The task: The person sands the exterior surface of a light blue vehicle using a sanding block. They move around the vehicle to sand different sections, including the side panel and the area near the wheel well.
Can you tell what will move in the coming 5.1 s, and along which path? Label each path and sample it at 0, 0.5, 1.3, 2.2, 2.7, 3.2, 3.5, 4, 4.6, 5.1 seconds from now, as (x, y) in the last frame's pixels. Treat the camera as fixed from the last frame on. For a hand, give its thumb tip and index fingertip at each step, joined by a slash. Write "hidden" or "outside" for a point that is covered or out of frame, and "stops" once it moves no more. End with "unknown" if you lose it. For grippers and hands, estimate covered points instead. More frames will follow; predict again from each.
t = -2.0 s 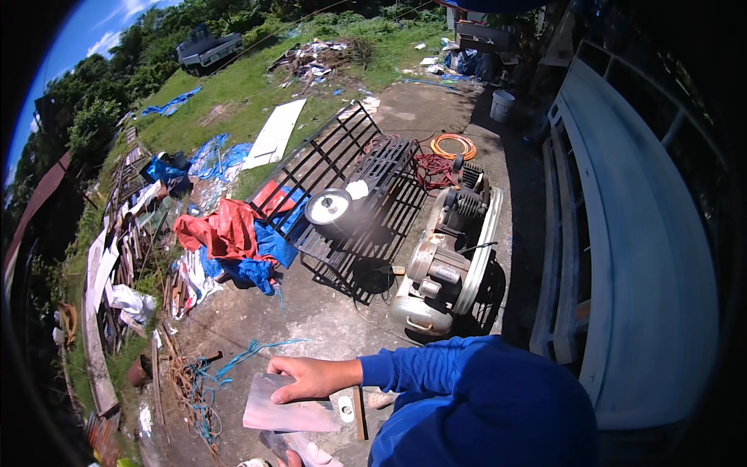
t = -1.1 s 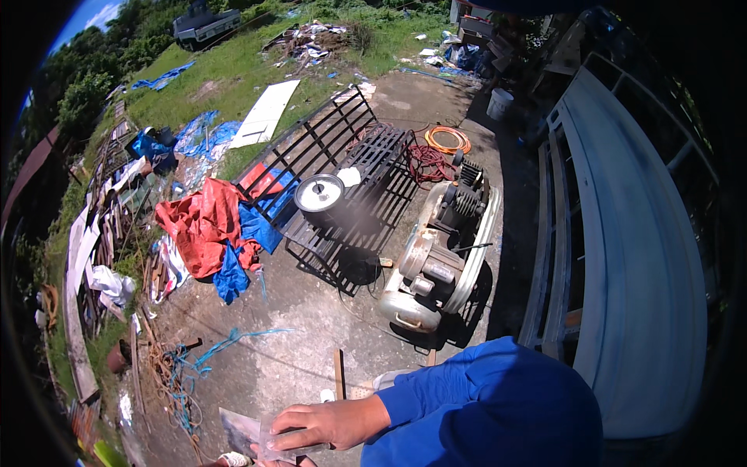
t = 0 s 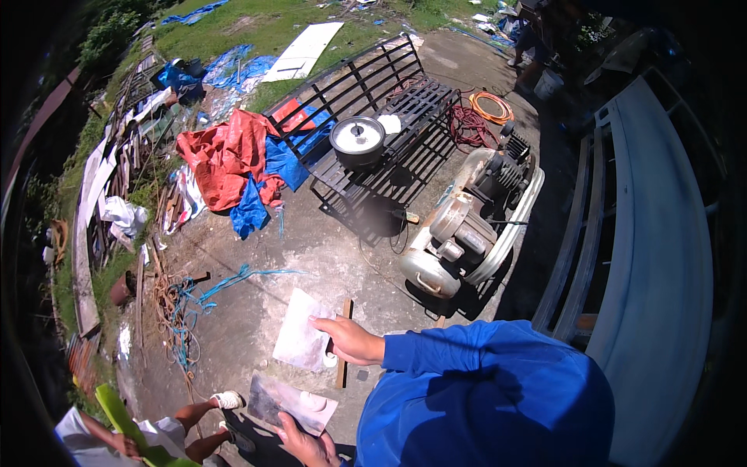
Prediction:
metal putty scraper blade: (303, 332) (261, 389) (256, 453) (291, 423) (300, 362) (269, 251) (222, 268) (236, 380) outside outside
dark putty-smeared metal scraper blade: (292, 405) (293, 424) (288, 462) (319, 446) (316, 395) (279, 284) (251, 279) (273, 374) outside outside
left hand: (278, 416)/(271, 401) (282, 434)/(275, 420) outside/(278, 464) (309, 457)/(304, 448) (305, 394)/(301, 385) (268, 281)/(265, 279) (244, 282)/(247, 282) (272, 382)/(268, 378) outside outside
right hand: (312, 323)/(297, 325) (320, 275)/(323, 261) (408, 131)/(412, 114) (387, 333)/(388, 327) (450, 311)/(453, 309) (416, 244)/(419, 245) (356, 203)/(360, 198) (270, 289)/(276, 291) outside outside

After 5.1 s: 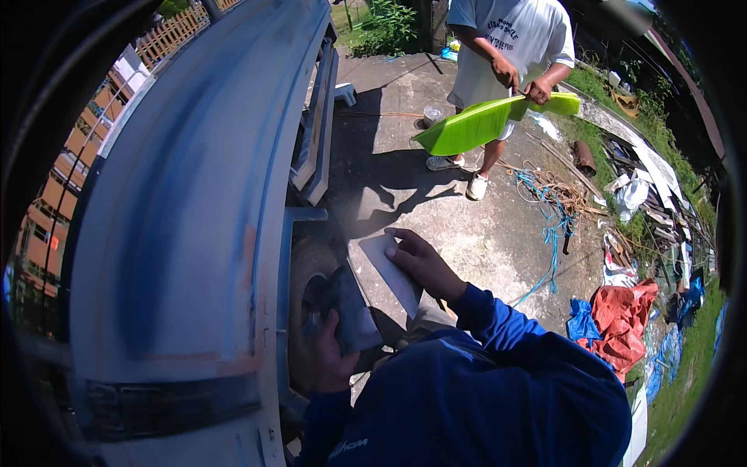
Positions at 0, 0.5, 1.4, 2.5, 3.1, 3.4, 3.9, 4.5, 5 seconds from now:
metal putty scraper blade: (393, 271) (375, 250) (347, 222) (337, 231) (320, 233) (329, 279) (298, 249) (294, 255) (236, 309)
dark putty-smeared metal scraper blade: (343, 313) (286, 297) (298, 251) (286, 325) (315, 329) (299, 304) (341, 283) (327, 281) (289, 344)
left hand: (335, 315)/(341, 303) (273, 308)/(272, 293) (301, 260)/(293, 261) (291, 337)/(282, 342) (311, 341)/(306, 339) (294, 312)/(289, 307) (330, 294)/(323, 288) (320, 289)/(315, 285) (288, 359)/(276, 353)
right hand: (390, 254)/(389, 233) (380, 240)/(374, 231) (373, 231)/(351, 232) (350, 227)/(333, 229) (332, 222)/(312, 232) (357, 278)/(331, 283) (310, 234)/(300, 246) (359, 243)/(337, 249) (338, 229)/(317, 232)

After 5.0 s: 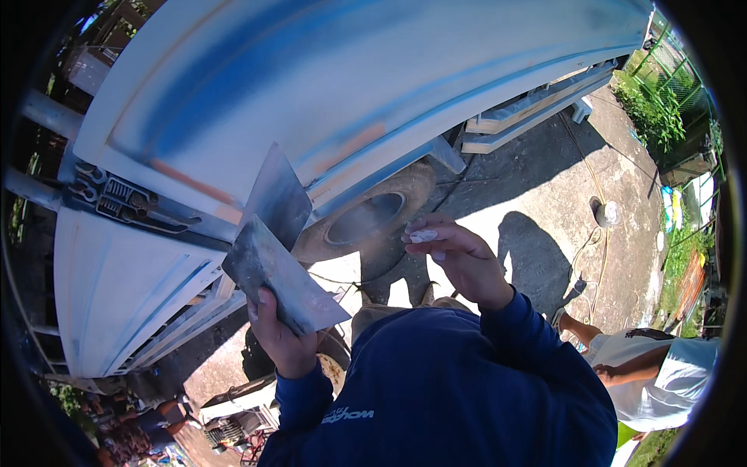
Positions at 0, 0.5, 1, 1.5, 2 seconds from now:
metal putty scraper blade: (275, 201) (233, 207) (232, 216) (229, 211) (221, 223)
dark putty-smeared metal scraper blade: (281, 280) (220, 276) (207, 273) (202, 268) (196, 278)
left hand: (264, 295)/(267, 270) (200, 283)/(200, 257) (181, 278)/(198, 252) (185, 274)/(191, 244) (193, 285)/(184, 257)
right hand: (434, 256)/(416, 237) (343, 192)/(341, 173) (331, 196)/(335, 173) (332, 200)/(330, 177) (316, 207)/(319, 184)

